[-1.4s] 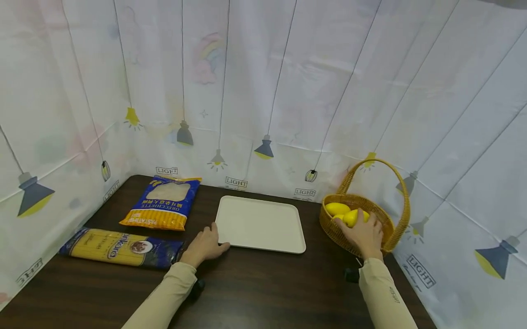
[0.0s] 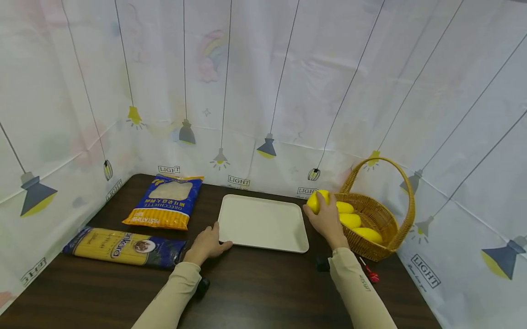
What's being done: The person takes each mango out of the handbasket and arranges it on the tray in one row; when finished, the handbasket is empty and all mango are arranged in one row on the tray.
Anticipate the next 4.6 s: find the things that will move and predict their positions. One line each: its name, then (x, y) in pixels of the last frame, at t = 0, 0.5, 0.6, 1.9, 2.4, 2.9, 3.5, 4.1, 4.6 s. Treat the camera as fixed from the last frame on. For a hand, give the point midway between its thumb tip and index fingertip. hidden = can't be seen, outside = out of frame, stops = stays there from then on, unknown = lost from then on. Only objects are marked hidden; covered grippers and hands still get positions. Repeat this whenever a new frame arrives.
yellow mango: (317, 201) (266, 204) (261, 204) (231, 199) stops
right hand: (318, 198) (268, 203) (263, 204) (235, 199) (267, 193) (310, 196) (345, 203) (355, 208) (354, 212)

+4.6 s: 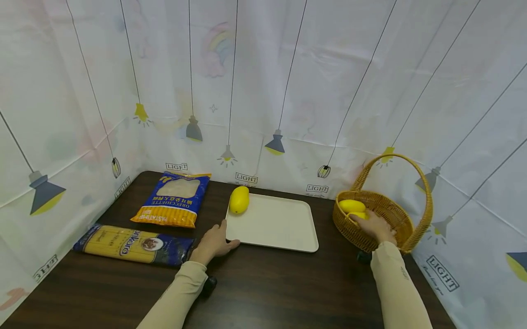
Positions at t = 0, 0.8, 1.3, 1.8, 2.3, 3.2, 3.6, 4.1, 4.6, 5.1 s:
yellow mango: (357, 217) (358, 215) (361, 211) (360, 200) (338, 193) (278, 201) (263, 205) (258, 203) stops
right hand: (365, 211) (365, 210) (368, 206) (367, 195) (347, 187) (285, 197) (269, 200) stops

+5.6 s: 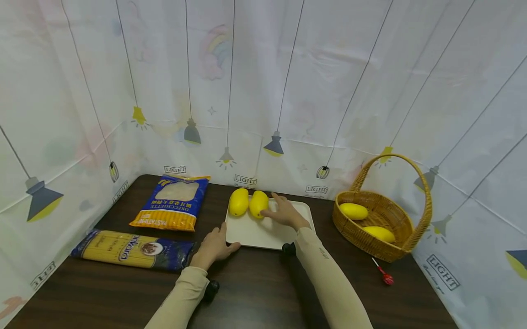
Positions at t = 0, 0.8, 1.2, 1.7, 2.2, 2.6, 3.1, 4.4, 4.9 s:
yellow mango: (379, 235) (379, 235) (379, 235) hidden hidden hidden hidden (372, 223) (370, 223)
right hand: (276, 201) (309, 196) (334, 195) (359, 203) (375, 212) (378, 214) (378, 216) (375, 219) (378, 214)

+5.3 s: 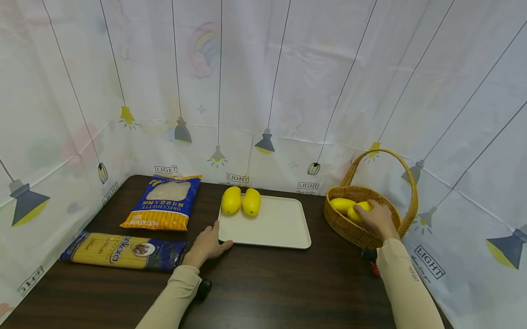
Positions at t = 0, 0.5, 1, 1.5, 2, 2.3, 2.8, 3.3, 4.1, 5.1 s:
yellow mango: (360, 211) (355, 204) (345, 199) (331, 197) (303, 198) (288, 202) (274, 208) (271, 208) stops
right hand: (368, 201) (363, 195) (353, 190) (340, 188) (311, 188) (296, 194) (280, 200) (275, 200) (273, 198) (295, 192)

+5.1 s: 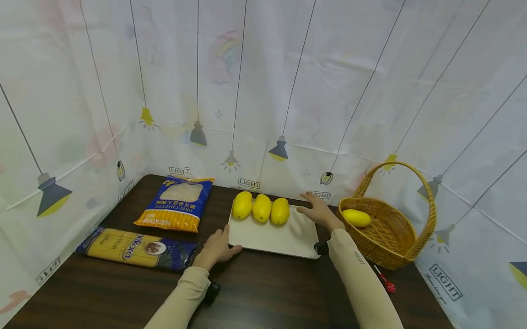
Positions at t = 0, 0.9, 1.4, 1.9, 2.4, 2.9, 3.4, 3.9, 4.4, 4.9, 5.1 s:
yellow mango: (356, 218) (356, 218) (356, 218) (352, 213) (353, 213) (352, 212) (354, 211) (359, 209) (354, 196) (341, 194) (332, 196)
right hand: (306, 200) (342, 198) (355, 202) (359, 204) (358, 206) (358, 209) (359, 208) (365, 204) (358, 192) (344, 190) (337, 193)

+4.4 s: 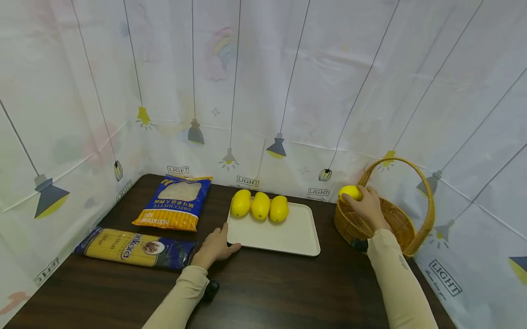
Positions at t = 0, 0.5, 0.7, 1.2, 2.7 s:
yellow mango: (351, 194) (337, 192) (329, 194) (307, 204) hidden
right hand: (356, 189) (343, 187) (335, 190) (315, 200) unknown

